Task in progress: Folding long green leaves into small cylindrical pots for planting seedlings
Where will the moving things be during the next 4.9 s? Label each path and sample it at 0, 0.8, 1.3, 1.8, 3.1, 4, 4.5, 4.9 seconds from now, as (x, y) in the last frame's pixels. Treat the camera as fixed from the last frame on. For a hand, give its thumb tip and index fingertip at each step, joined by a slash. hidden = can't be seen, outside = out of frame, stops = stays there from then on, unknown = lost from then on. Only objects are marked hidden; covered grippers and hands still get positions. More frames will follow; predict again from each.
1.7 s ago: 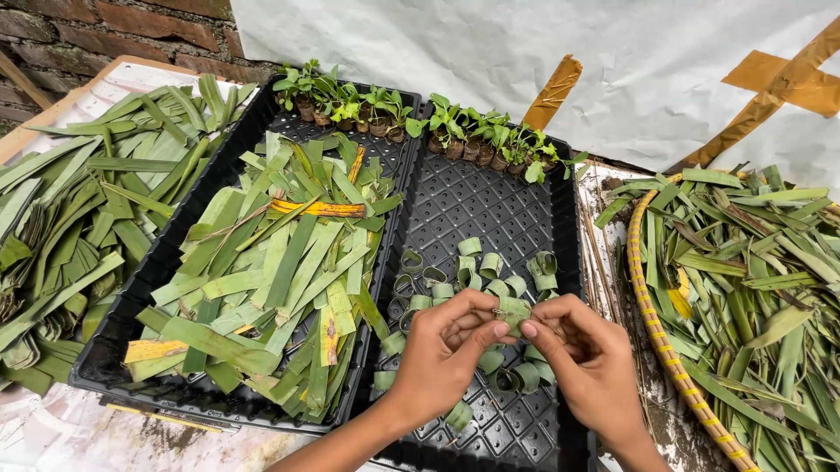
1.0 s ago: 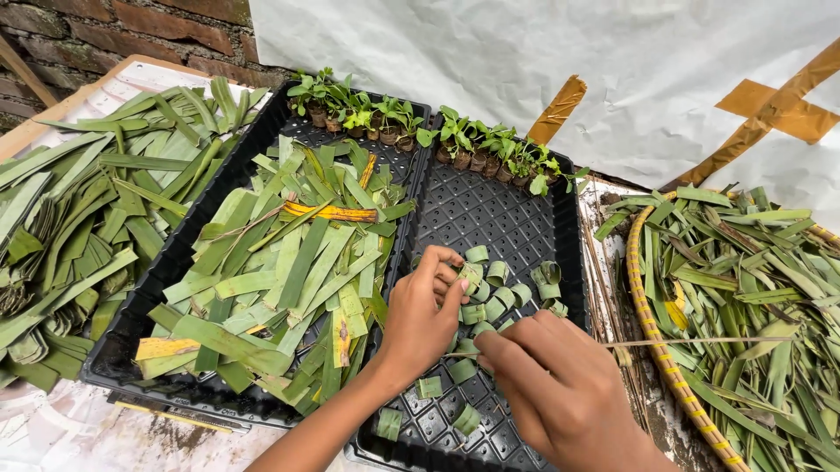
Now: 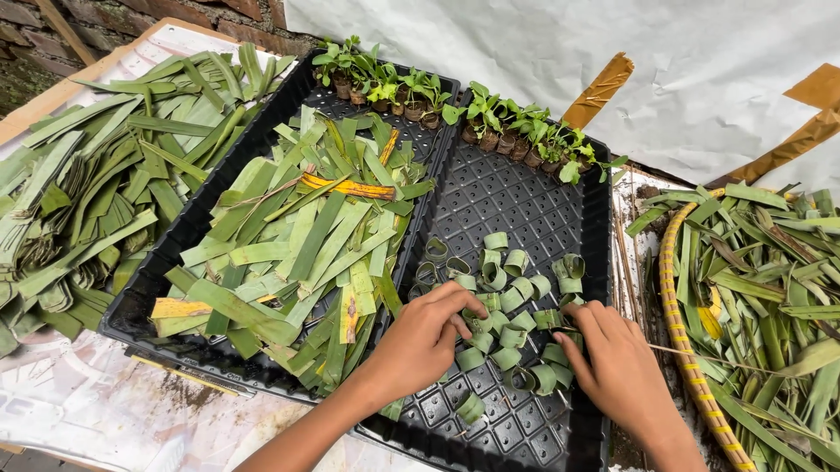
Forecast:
green leaf strip rolled into a pot: hidden hidden hidden (399, 277) (554, 307) (551, 296) (567, 294) (573, 290)
left hand: (448, 324)/(483, 326) (346, 298)/(357, 265) (336, 308)/(346, 279) (386, 304)/(392, 288) (547, 299)/(559, 297) (538, 293)/(565, 279) (527, 298)/(551, 290) (553, 315)/(564, 301)
right hand: (558, 339)/(564, 318) (385, 259)/(374, 248) (391, 266)/(382, 250) (414, 247)/(421, 239) (570, 308)/(569, 282) (550, 311)/(565, 304) (567, 303)/(573, 314) (565, 304)/(573, 312)

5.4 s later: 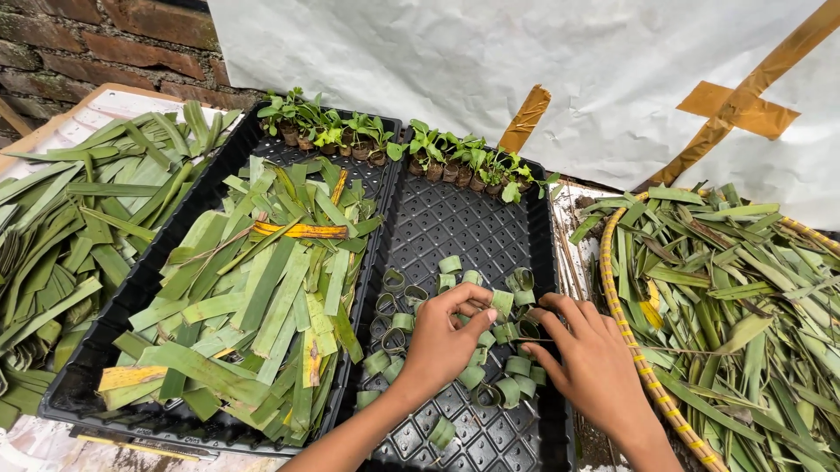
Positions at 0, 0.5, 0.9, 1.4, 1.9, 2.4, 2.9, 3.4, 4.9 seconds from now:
green leaf strip rolled into a pot: (501, 303) (504, 301) (507, 304) (509, 305) (502, 301) (506, 308) (505, 305) (506, 318) (485, 329)
long thin wooden stick: (639, 364) (634, 385) (628, 406) (634, 409) (627, 417) (617, 420) (622, 377) (633, 393) (600, 389)
left hand: (495, 312)/(498, 307) (499, 310)/(502, 306) (504, 313)/(505, 311) (505, 321)/(506, 314) (501, 317)/(501, 308) (502, 323)/(503, 317) (494, 305)/(501, 309) (500, 317)/(503, 315) (482, 326)/(474, 325)
right hand: (526, 347)/(533, 315) (536, 351)/(535, 315) (525, 332)/(518, 333) (525, 333)/(515, 333) (526, 332)/(511, 322) (524, 330)/(516, 330) (523, 324)/(515, 327) (521, 329)/(519, 343) (497, 338)/(491, 352)

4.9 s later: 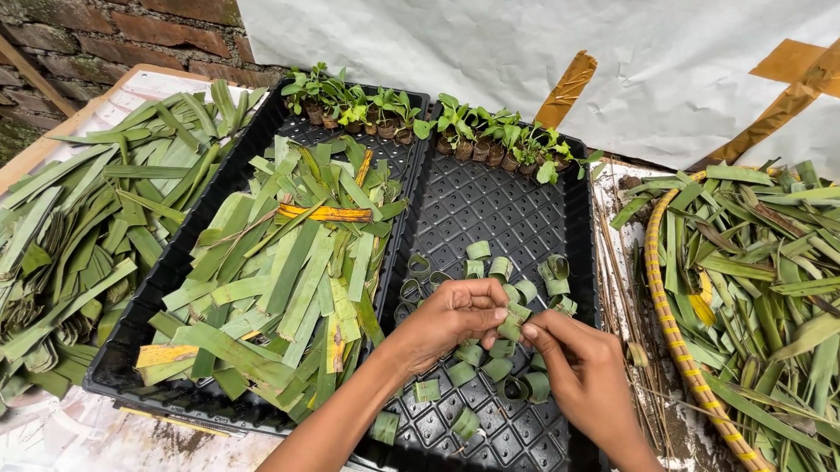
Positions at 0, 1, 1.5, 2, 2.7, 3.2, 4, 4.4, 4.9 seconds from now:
green leaf strip rolled into a pot: (513, 321) (504, 315) (488, 320) (491, 333) (500, 341) (509, 333) (507, 338) (514, 333) (515, 336)
long thin wooden stick: (637, 385) (623, 371) (607, 380) (612, 397) (631, 398) (627, 403) (628, 394) (638, 395) (639, 392)
left hand: (511, 318)/(502, 317) (495, 318)/(502, 317) (485, 311)/(488, 323) (488, 321)/(493, 334) (499, 353)/(497, 349) (502, 347)/(496, 357) (508, 351)/(498, 350) (511, 347)/(512, 340) (501, 346)/(500, 359)
right hand: (526, 332)/(519, 346) (520, 314)/(513, 333) (507, 329)/(499, 334) (510, 341)/(506, 353) (514, 354)/(509, 363) (517, 353)/(509, 360) (514, 352)/(520, 366) (523, 351)/(520, 355) (525, 349)/(521, 355)

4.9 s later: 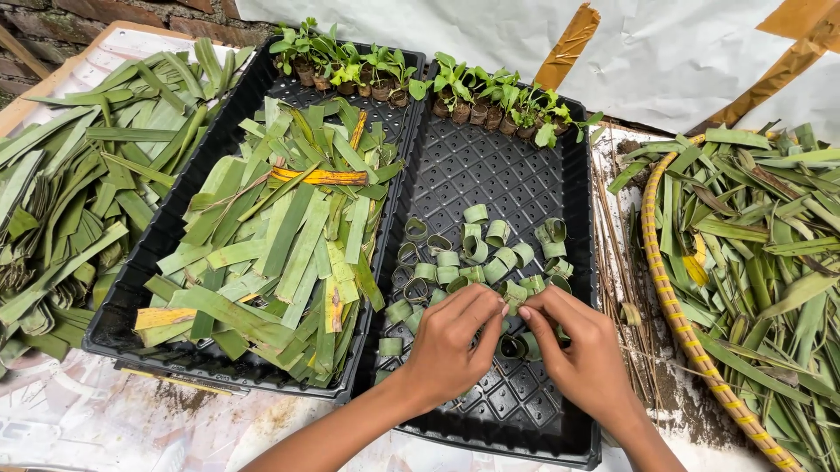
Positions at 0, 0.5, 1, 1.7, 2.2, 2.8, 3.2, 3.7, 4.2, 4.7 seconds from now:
green leaf strip rolled into a pot: (513, 299) (511, 294) (537, 284) (621, 303) (539, 292) (505, 292) (504, 293) (504, 280) (494, 271) (493, 282)
long thin wooden stick: (634, 350) (631, 349) (656, 353) (758, 406) (667, 368) (634, 351) (632, 362) (642, 351) (668, 318) (649, 302)
left hand: (499, 308)/(498, 320) (499, 305)/(492, 314) (518, 312)/(518, 315) (593, 319)/(597, 301) (524, 307)/(529, 303) (509, 310)/(496, 312) (503, 309)/(494, 322) (505, 291)/(502, 295) (491, 276)/(488, 288) (494, 279)/(496, 286)
right hand: (524, 312)/(519, 318) (521, 309)/(514, 313) (551, 297)/(547, 301) (636, 324)/(627, 327) (545, 316)/(543, 322) (519, 312)/(516, 323) (521, 305)/(518, 317) (531, 309)/(521, 303) (560, 302)/(558, 298) (552, 296)/(551, 263)

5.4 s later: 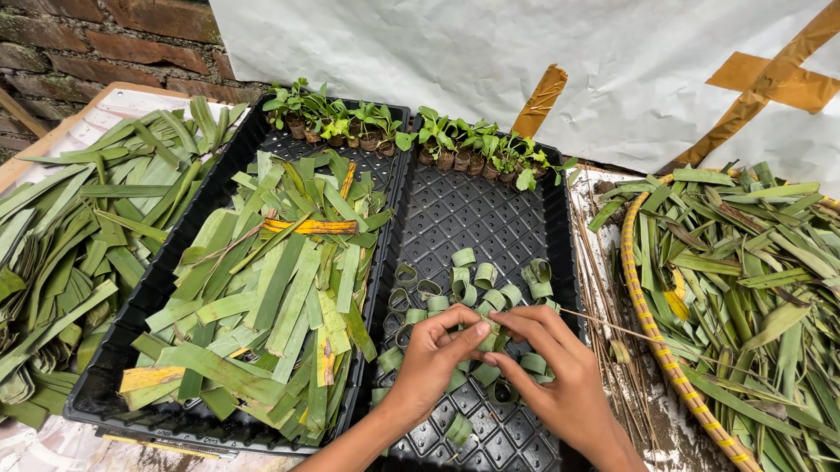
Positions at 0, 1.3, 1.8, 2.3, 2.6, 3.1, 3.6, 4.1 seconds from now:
green leaf strip rolled into a pot: (490, 336) (509, 307) (508, 313) (495, 309) (482, 307) hidden hidden hidden
left hand: (490, 326)/(496, 331) (498, 304)/(505, 308) (496, 305)/(503, 312) (495, 318)/(488, 305) (485, 323)/(478, 302) (469, 313)/(471, 319) (310, 323)/(302, 302) (292, 311)/(296, 297)
right hand: (492, 356)/(491, 317) (525, 325)/(517, 293) (522, 325)/(518, 309) (514, 313)/(513, 305) (499, 322)/(502, 309) (479, 327)/(482, 328) (350, 324)/(351, 319) (355, 311)/(347, 289)

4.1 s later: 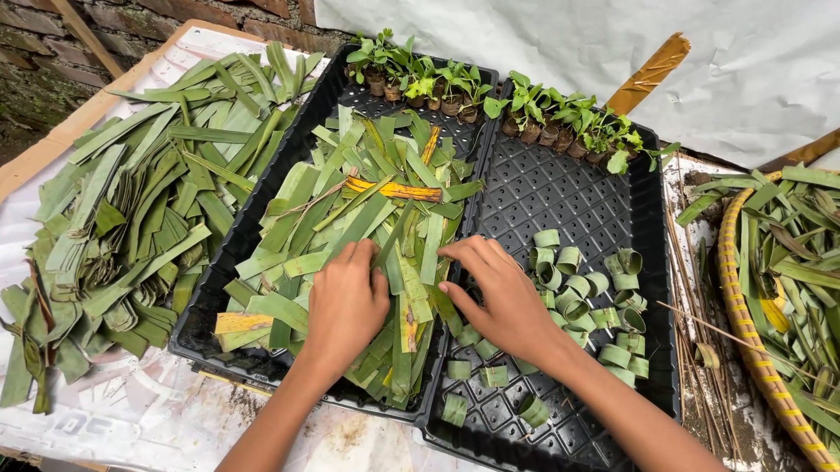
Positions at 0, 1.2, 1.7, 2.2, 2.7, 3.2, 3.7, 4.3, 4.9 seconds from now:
green leaf strip rolled into a pot: hidden (616, 321) (610, 309) (619, 295) (610, 292) (634, 299) (653, 298) (636, 291) (607, 283)
long thin wooden stick: (722, 332) (722, 332) (722, 332) (722, 332) (722, 332) (722, 332) (722, 332) (722, 332) (755, 345)
left hand: (373, 276)/(376, 261) (631, 303)/(633, 305) (594, 291)/(619, 283) (598, 283)/(612, 258) (589, 281)/(611, 262) (623, 302)/(642, 281) (655, 316)/(649, 306) (632, 312)/(631, 292) (597, 291)/(603, 285)
right hand: (443, 284)/(436, 260) (660, 299)/(652, 283) (632, 311)/(635, 283) (621, 313)/(627, 285) (600, 335)/(621, 285) (636, 316)/(641, 322) (649, 315)/(649, 313) (638, 307)/(641, 316) (657, 293)/(653, 294)

